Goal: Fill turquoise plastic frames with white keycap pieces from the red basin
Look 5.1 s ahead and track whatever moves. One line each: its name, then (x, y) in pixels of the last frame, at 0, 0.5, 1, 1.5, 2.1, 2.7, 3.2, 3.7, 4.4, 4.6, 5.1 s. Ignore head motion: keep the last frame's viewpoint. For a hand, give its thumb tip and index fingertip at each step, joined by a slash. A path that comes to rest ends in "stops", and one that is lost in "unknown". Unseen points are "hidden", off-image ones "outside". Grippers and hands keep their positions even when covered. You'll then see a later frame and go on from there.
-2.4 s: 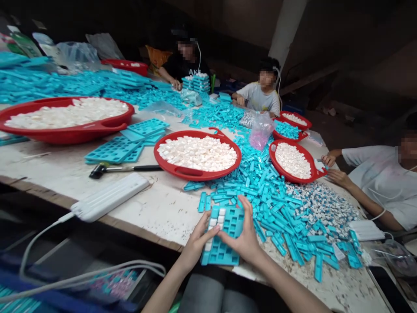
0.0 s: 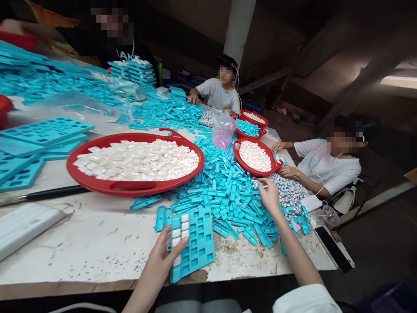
white keycap: hidden hidden hidden hidden hidden hidden hidden hidden (197, 225) (198, 223) (183, 241)
small blue and white key switch: hidden (263, 183) (255, 190) (190, 246) (183, 241) (185, 240) (188, 239) (186, 241) (182, 240) (182, 242) hidden
left hand: (188, 231)/(182, 219) (186, 233)/(183, 223) (183, 237)/(179, 221) (182, 238)/(183, 219) (175, 233)/(180, 219) (176, 234)/(180, 219) (178, 233)/(183, 217) (177, 234)/(182, 218) stops
right hand: (258, 183)/(256, 181) (263, 183)/(262, 183) (255, 190)/(254, 189) (197, 245)/(189, 243) (188, 244)/(181, 242) (189, 244)/(180, 244) (175, 170)/(173, 167) (171, 163)/(169, 159) (199, 227)/(196, 224) (201, 224)/(197, 222) (187, 244)/(184, 242)

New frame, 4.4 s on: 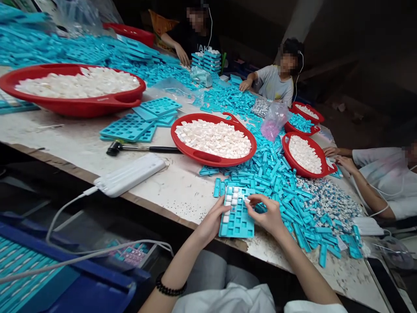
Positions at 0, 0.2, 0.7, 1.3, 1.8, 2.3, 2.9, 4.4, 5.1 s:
white keycap: (247, 201) (247, 200) (236, 210) (236, 211) hidden hidden hidden (234, 208) (233, 208)
small blue and white key switch: hidden hidden hidden hidden hidden hidden (308, 183) (234, 217) (233, 216)
left hand: (234, 204)/(235, 190) (234, 205)/(236, 192) (232, 205)/(234, 193) (234, 206)/(235, 192) (240, 209)/(239, 196) (238, 209)/(231, 196) (242, 207)/(237, 194) (232, 206)/(233, 191) (231, 205)/(233, 190)
right hand: (249, 204)/(247, 200) (249, 202)/(247, 199) (239, 214)/(237, 211) (237, 213)/(236, 211) (237, 215)/(236, 211) (239, 216)/(237, 206) (308, 182)/(305, 181) (234, 221)/(231, 217) (236, 219)/(229, 217)

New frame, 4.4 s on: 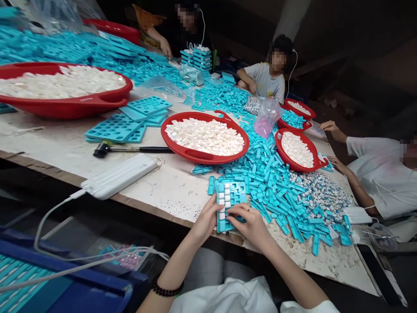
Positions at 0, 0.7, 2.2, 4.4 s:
left hand: (226, 202)/(227, 187) (225, 201)/(226, 186) (223, 199)/(220, 185) (224, 197)/(218, 182)
right hand: (228, 217)/(224, 213) (230, 215)/(223, 214) (223, 139)/(221, 137) (232, 206)/(229, 203)

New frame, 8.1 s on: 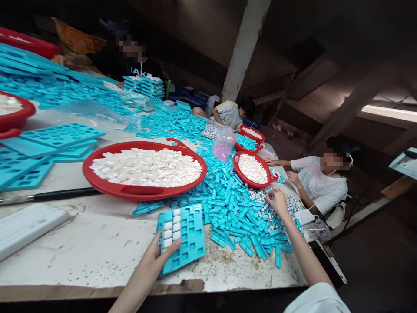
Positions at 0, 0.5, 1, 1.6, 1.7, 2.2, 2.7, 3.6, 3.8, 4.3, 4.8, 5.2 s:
turquoise plastic keyboard frame: (182, 238) (183, 238) (185, 239) (185, 238) (185, 238) (188, 239) (186, 238) (182, 234) (183, 231) (183, 230) (184, 229) (187, 229)
white keycap: hidden hidden (179, 245) hidden hidden hidden hidden (175, 240) (176, 238) (179, 236) (181, 234) (183, 235)
white keycap: hidden hidden hidden hidden hidden hidden hidden hidden hidden (185, 192) (184, 218) (182, 245)
small blue and white key switch: (268, 196) (262, 198) (182, 252) (180, 257) (178, 256) (182, 256) (179, 254) (176, 250) (177, 247) (177, 245) (181, 244) hidden
right hand: (269, 196)/(268, 196) (260, 200)/(261, 199) (185, 254)/(182, 253) (181, 258)/(179, 256) (181, 258)/(178, 255) (183, 258)/(178, 256) (182, 255)/(178, 254) (169, 176)/(163, 174) (169, 175)/(163, 174) (185, 194)/(183, 191) (199, 230)/(193, 227) (184, 248)/(182, 243)

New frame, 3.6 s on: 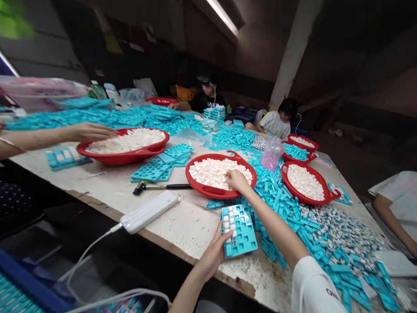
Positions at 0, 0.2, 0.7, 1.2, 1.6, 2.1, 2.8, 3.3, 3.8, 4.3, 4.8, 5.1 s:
white keycap: hidden hidden (242, 194) (241, 217) (240, 240) (239, 242) (242, 240) (244, 238) (243, 239) stops
left hand: (234, 228)/(227, 214) (234, 227)/(225, 214) (236, 227)/(232, 215) (237, 228)/(233, 214) (237, 228)/(232, 215) (238, 230)/(234, 216) (244, 241)/(241, 227) (241, 232)/(243, 226) (243, 237)/(242, 230) (244, 238)/(243, 229) (239, 232)/(241, 224) (238, 233)/(241, 225)
right hand: (230, 179)/(226, 177) (230, 178)/(226, 177) (242, 195)/(240, 192) (253, 231)/(248, 227) (242, 242)/(240, 238) (241, 245)/(239, 240) (242, 245)/(239, 241) (244, 242)/(244, 236) (244, 244)/(241, 239) stops

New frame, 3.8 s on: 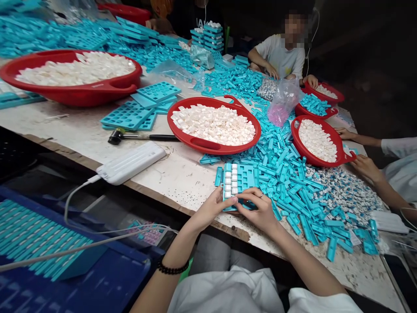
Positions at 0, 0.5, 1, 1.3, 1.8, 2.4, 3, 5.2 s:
turquoise plastic keyboard frame: (239, 187) (238, 188) (239, 188) (239, 189) (239, 188) (239, 189) (238, 189) (232, 182)
right hand: (238, 202)/(235, 197) (237, 203)/(234, 200) (238, 202)/(237, 197) (237, 204)/(237, 198) (236, 204)/(235, 199) (236, 204)/(234, 201) (235, 205)/(237, 202) (228, 198)/(242, 177)

